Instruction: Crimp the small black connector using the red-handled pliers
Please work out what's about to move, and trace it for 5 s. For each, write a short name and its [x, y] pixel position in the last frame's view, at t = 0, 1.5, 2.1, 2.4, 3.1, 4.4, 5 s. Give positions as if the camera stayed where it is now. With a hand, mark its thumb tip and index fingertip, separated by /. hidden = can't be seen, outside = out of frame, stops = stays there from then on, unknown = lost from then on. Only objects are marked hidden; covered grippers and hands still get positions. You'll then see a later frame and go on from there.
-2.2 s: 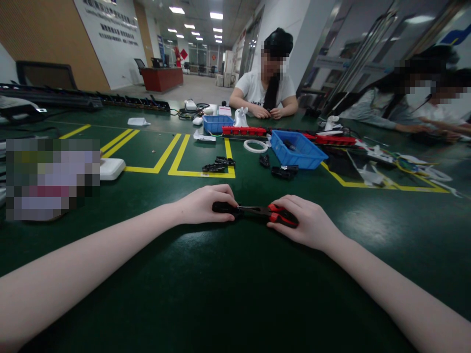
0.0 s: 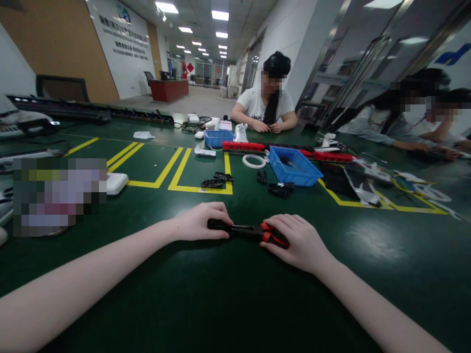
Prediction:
red-handled pliers: [262, 232] [250, 228] [249, 225] [250, 226] [246, 222] [250, 224] [254, 223]
black bundled cable with connector: [220, 226] [214, 228] [214, 224] [212, 223] [210, 221] [215, 222] [215, 221]
left hand: [227, 237]/[234, 228] [219, 232]/[228, 224] [221, 230]/[227, 222] stops
right hand: [263, 241]/[263, 224] [251, 238]/[254, 219] [249, 234]/[250, 219] [250, 235]/[253, 220] [247, 232]/[249, 218] [251, 233]/[253, 220] [255, 233]/[258, 219]

